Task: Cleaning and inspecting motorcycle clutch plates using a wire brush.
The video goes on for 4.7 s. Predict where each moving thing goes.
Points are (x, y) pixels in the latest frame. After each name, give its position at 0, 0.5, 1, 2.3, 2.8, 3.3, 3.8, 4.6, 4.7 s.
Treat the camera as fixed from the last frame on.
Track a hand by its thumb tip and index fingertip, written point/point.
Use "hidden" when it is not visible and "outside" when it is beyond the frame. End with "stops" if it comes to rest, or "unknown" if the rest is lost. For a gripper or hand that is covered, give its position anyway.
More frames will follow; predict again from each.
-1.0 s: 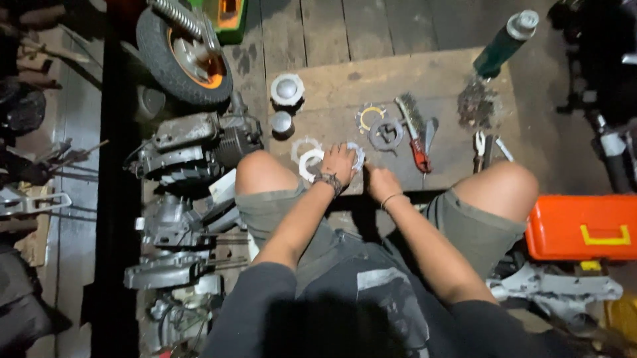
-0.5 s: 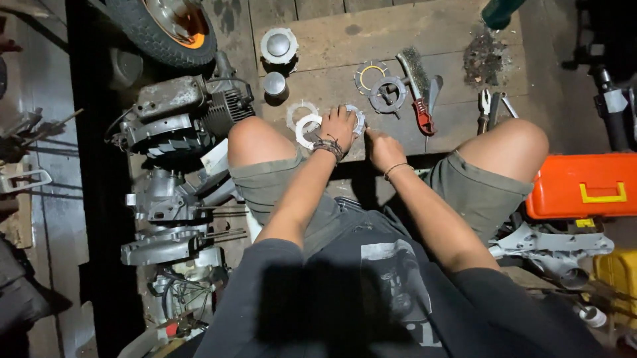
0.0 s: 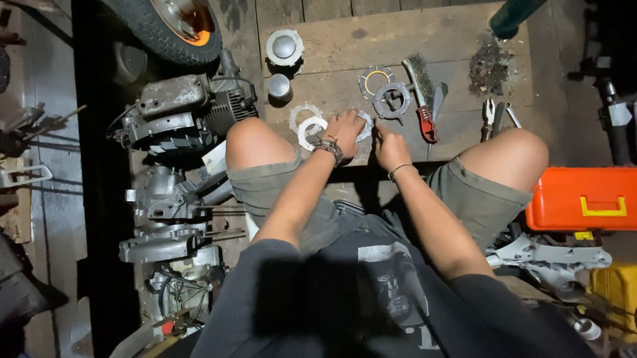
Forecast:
right hand: (379, 143)/(377, 127) (376, 147)/(373, 131) (374, 148)/(372, 134) (372, 151)/(368, 137) stops

